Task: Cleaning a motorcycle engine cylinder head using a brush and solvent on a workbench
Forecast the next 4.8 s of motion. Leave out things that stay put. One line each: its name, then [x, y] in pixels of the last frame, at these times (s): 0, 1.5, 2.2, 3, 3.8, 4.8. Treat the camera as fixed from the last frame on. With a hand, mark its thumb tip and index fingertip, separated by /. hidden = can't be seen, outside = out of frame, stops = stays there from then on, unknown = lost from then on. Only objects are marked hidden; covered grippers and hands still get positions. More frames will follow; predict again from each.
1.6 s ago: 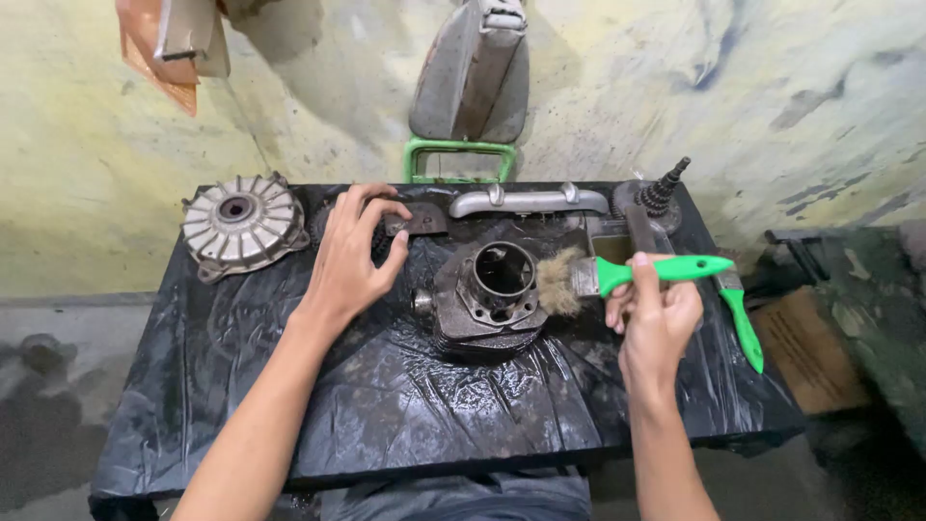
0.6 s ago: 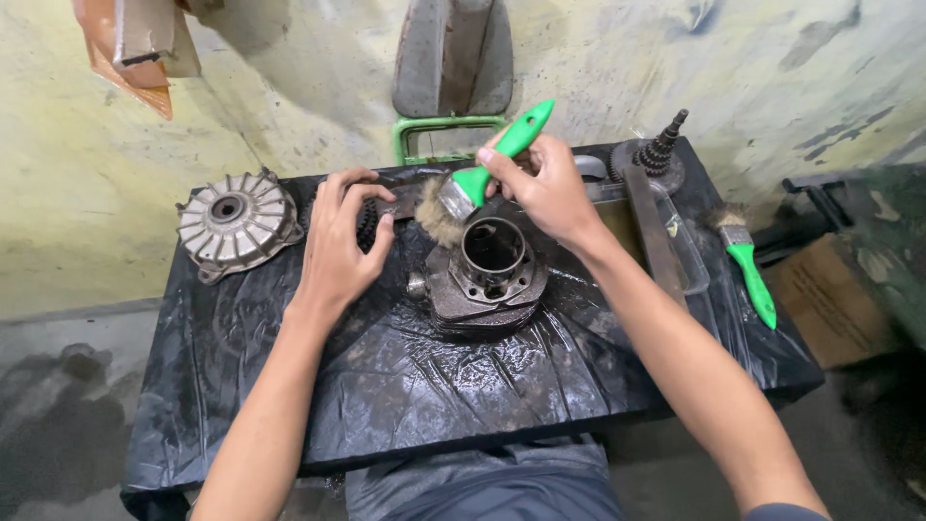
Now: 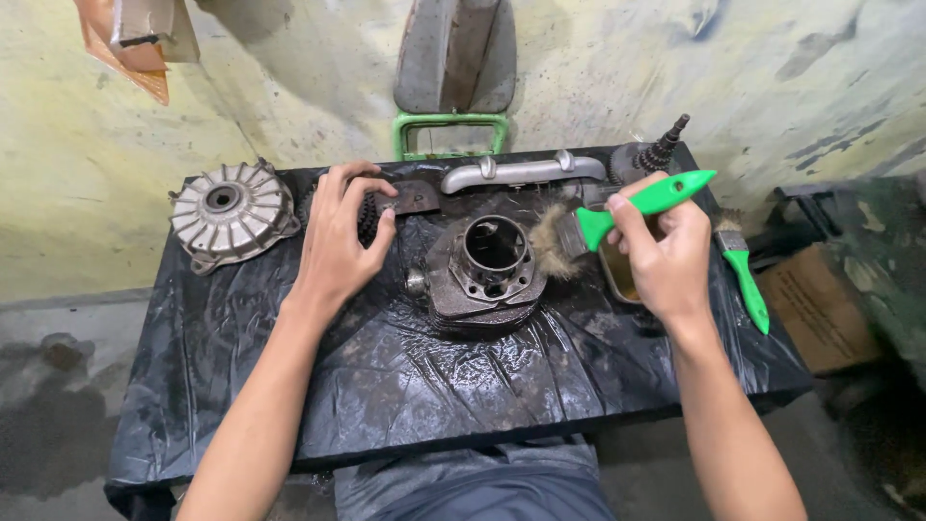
green-handled paintbrush with frayed bristles: [611, 219] [569, 302] [609, 211] [434, 282] [592, 298] [605, 303]
left hand: [391, 213]/[390, 196] [390, 213]/[388, 196] [392, 215]/[392, 198] [375, 211]/[372, 187] stops
right hand: [617, 198]/[609, 205] [583, 285]/[572, 292] [622, 183]/[613, 196] [427, 292]/[430, 293] [603, 281]/[589, 291] [623, 281]/[614, 294]

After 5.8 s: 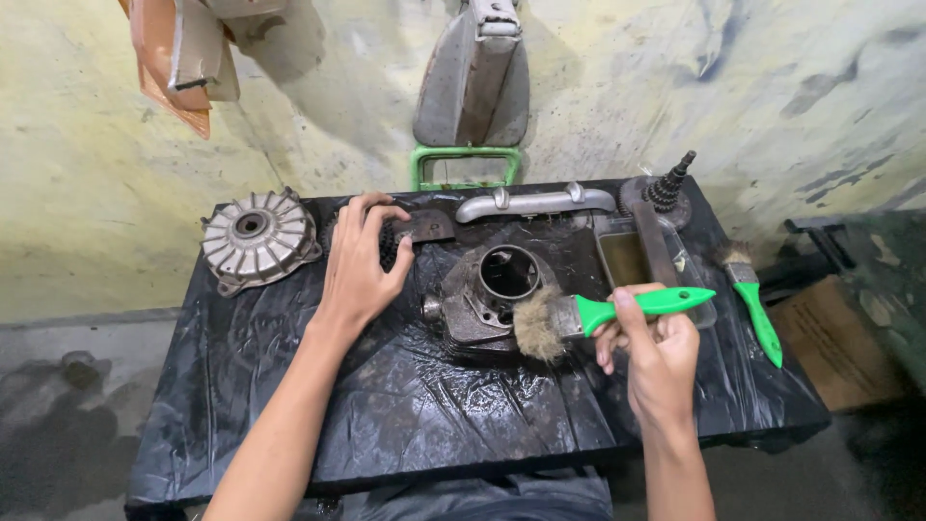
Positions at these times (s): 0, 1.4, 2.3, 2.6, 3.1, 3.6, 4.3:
green-handled paintbrush with frayed bristles: [605, 311] [640, 316] [637, 305] [604, 211] [432, 229] [466, 260] [566, 304]
right hand: [620, 294]/[618, 303] [660, 299]/[653, 311] [653, 285]/[641, 294] [599, 189]/[602, 207] [431, 236]/[412, 206] [457, 257]/[472, 268] [565, 285]/[555, 293]

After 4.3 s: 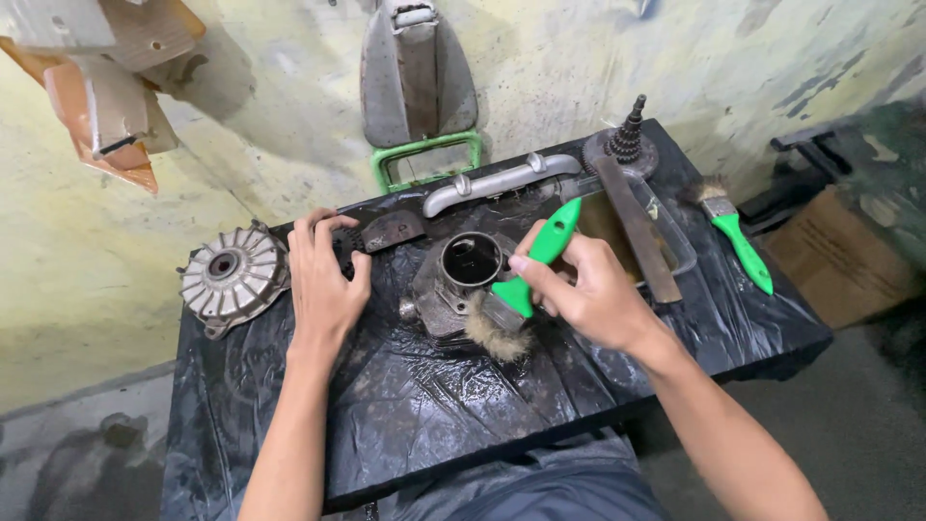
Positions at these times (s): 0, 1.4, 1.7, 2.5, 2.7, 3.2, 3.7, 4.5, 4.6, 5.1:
green-handled paintbrush with frayed bristles: [524, 281] [575, 216] [523, 171] [403, 248] [417, 251] [426, 245] [462, 263] [528, 317] [568, 309] [555, 320]
right hand: [518, 262]/[512, 271] [572, 182]/[570, 199] [510, 146]/[521, 165] [386, 254]/[408, 258] [399, 239]/[419, 251] [411, 240]/[438, 252] [443, 261]/[469, 275] [529, 303]/[523, 301] [571, 293]/[564, 295] [545, 318]/[560, 316]

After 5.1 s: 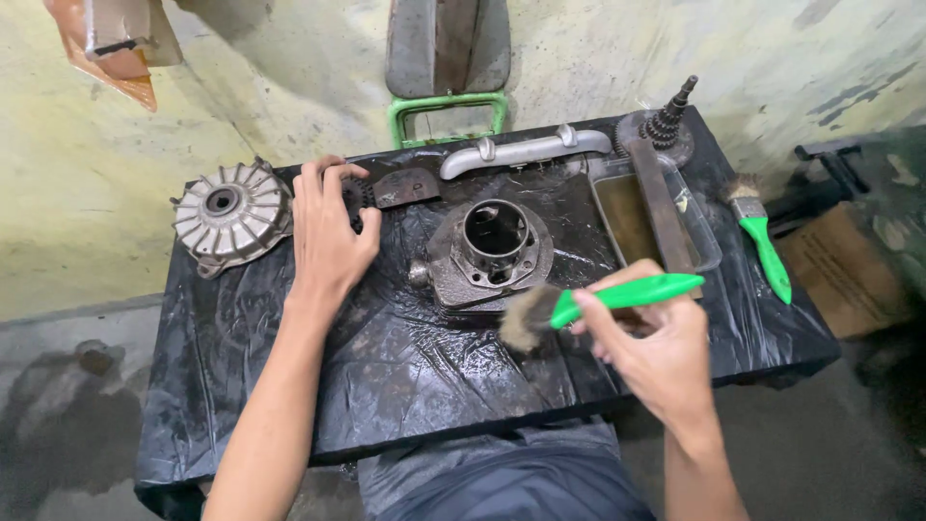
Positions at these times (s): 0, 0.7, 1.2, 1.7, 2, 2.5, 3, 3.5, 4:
green-handled paintbrush with frayed bristles: [586, 302] [610, 305] [614, 297] [608, 294] [600, 294] [608, 266] [613, 221] [628, 262] [536, 165]
right hand: [576, 299]/[591, 299] [608, 289]/[613, 310] [610, 281]/[615, 294] [608, 280]/[611, 290] [602, 282]/[606, 295] [615, 255]/[619, 263] [617, 210]/[616, 216] [627, 250]/[628, 260] [532, 158]/[539, 165]

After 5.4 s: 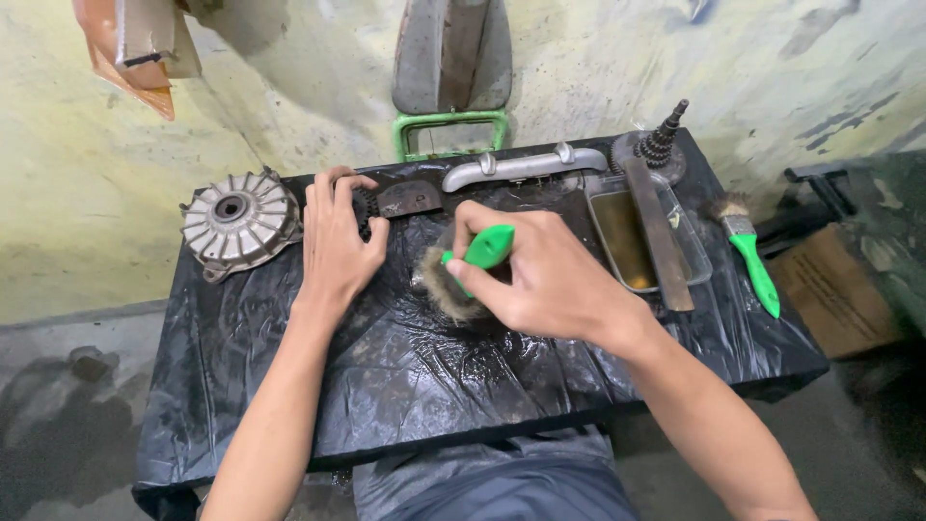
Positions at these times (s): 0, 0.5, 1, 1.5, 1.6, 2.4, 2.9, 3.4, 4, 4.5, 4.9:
green-handled paintbrush with frayed bristles: [463, 262] [478, 257] [481, 258] [449, 239] [437, 235] [499, 267] [555, 275] [538, 300] [631, 271] [641, 276] [555, 309]
right hand: [458, 273]/[474, 272] [476, 263]/[492, 262] [468, 267]/[507, 290] [435, 258]/[447, 245] [428, 259]/[437, 243] [485, 274]/[499, 273] [541, 266]/[574, 296] [538, 290]/[541, 302] [641, 257]/[646, 268] [657, 261]/[654, 274] [564, 298]/[565, 305]

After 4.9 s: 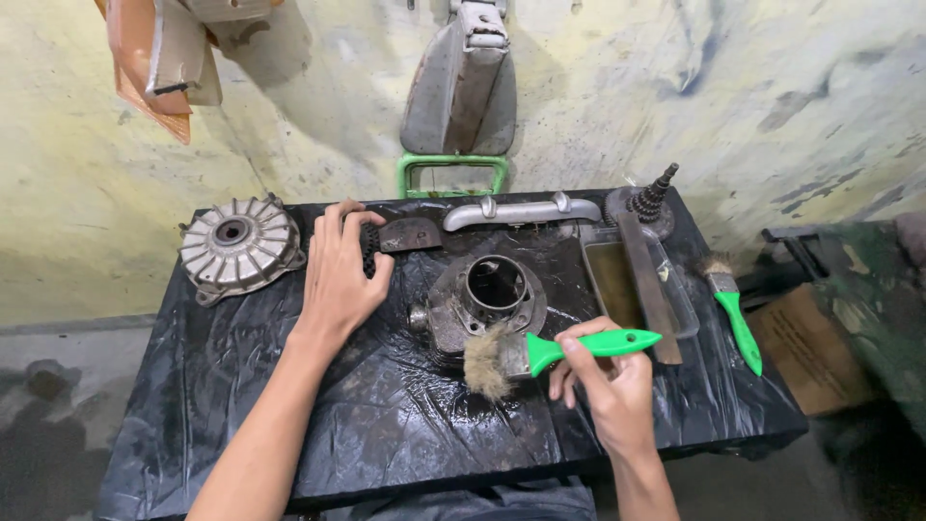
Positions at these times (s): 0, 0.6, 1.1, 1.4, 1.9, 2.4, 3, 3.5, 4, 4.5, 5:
green-handled paintbrush with frayed bristles: [554, 350] [576, 352] [516, 382] [478, 348] [493, 361] [531, 357] [513, 341] [489, 315] [488, 310] [488, 329] [535, 347]
right hand: [564, 340]/[564, 347] [587, 340]/[587, 349] [507, 382]/[526, 381] [464, 362]/[482, 350] [486, 373]/[487, 371] [525, 362]/[532, 367] [510, 347]/[514, 348] [483, 327]/[487, 320] [479, 321]/[486, 317] [482, 334]/[487, 338] [528, 347]/[533, 354]

